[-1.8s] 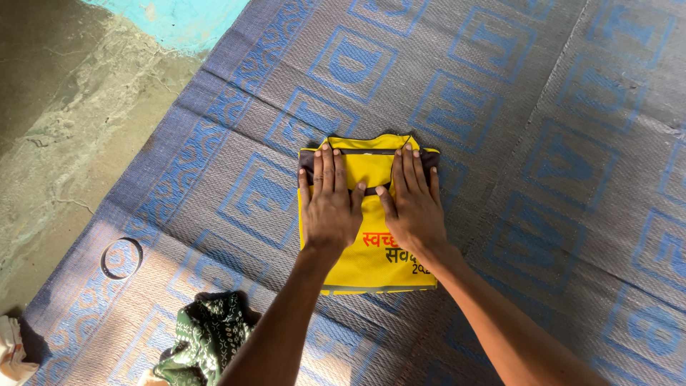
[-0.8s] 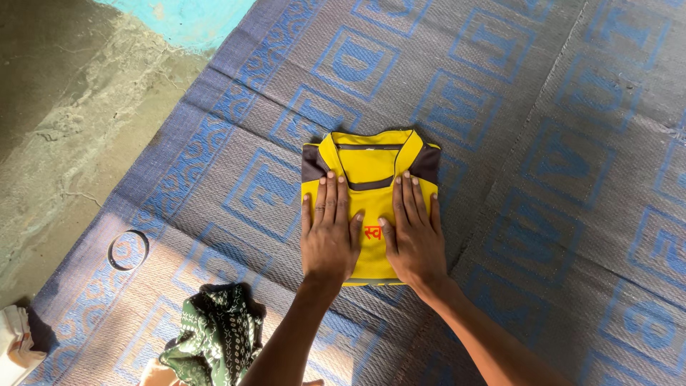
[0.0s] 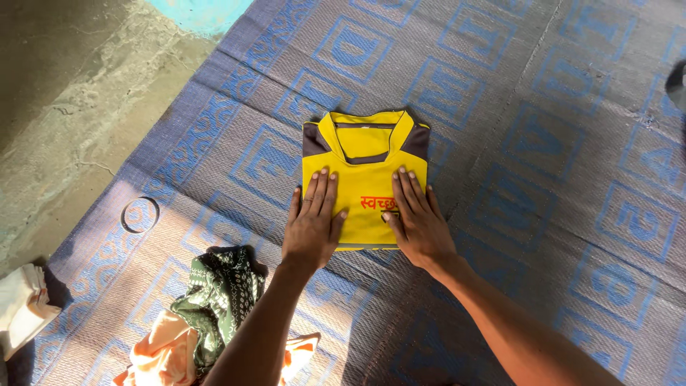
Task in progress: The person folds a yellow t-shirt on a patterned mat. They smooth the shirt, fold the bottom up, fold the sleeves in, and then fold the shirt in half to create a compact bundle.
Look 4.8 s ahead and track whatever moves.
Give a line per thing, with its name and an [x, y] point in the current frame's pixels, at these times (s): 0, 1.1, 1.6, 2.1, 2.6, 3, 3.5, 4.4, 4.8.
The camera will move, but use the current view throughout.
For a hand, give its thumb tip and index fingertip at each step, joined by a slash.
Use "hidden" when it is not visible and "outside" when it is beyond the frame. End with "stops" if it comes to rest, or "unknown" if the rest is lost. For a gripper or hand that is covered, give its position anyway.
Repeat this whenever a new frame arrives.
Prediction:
left hand: [343, 211]/[333, 175] [361, 200]/[359, 164] [361, 184]/[357, 150] [361, 178]/[356, 145] [360, 167]/[350, 133] [330, 172]/[300, 154] [329, 180]/[312, 172] [332, 181]/[319, 170] [331, 178]/[320, 161]
right hand: [386, 212]/[396, 175] [376, 210]/[376, 162] [384, 189]/[389, 145] [381, 179]/[388, 136] [380, 173]/[390, 131] [403, 176]/[433, 151] [410, 176]/[428, 165] [404, 181]/[413, 184] [402, 183]/[430, 138]

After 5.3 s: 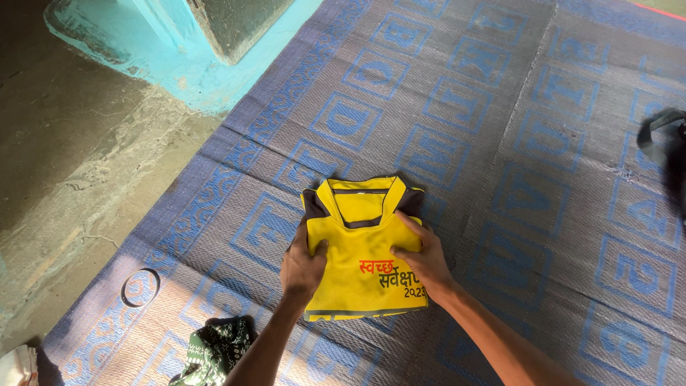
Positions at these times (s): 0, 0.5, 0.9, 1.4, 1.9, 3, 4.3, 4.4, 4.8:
yellow printed t-shirt: [364, 249] [363, 248] [353, 242] [243, 190] [223, 186] [224, 196] stops
dark green patterned cloth: [214, 352] [214, 352] [214, 352] [214, 352] [214, 352] [214, 352] [230, 339] [218, 332] outside
left hand: [324, 241]/[304, 211] [322, 239]/[306, 212] [311, 231]/[306, 213] [234, 182]/[216, 156] [259, 225]/[280, 191] [288, 353]/[308, 322] [314, 318]/[304, 282] [279, 345]/[285, 311] [344, 318]/[342, 276]
right hand: [391, 252]/[395, 215] [388, 255]/[399, 213] [378, 254]/[392, 212] [328, 244]/[332, 214] [372, 268]/[366, 240] [377, 306]/[375, 260] [466, 249]/[462, 251] [451, 250]/[448, 254] [414, 257]/[421, 254]

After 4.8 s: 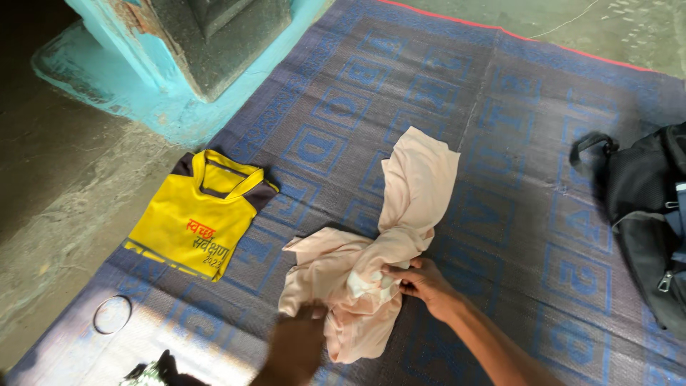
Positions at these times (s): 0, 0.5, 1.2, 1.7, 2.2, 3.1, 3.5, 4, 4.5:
pale peach garment: [370, 263] [382, 247] [372, 254] [351, 243] [362, 292] [364, 266] [366, 253] [369, 251] [368, 234]
left hand: [321, 336]/[318, 294] [340, 288]/[352, 266] [341, 243]/[349, 223] [315, 189]/[329, 200] [364, 257]/[360, 232] [291, 243]/[276, 230] [242, 211]/[266, 203] [258, 206]/[250, 181] [235, 203]/[221, 156]
right hand: [385, 270]/[393, 268] [408, 246]/[403, 254] [407, 227]/[421, 231] [379, 273]/[379, 242] [358, 263]/[370, 230] [489, 220]/[477, 190] [531, 198]/[526, 186] [555, 208]/[555, 189] [582, 196]/[606, 181]

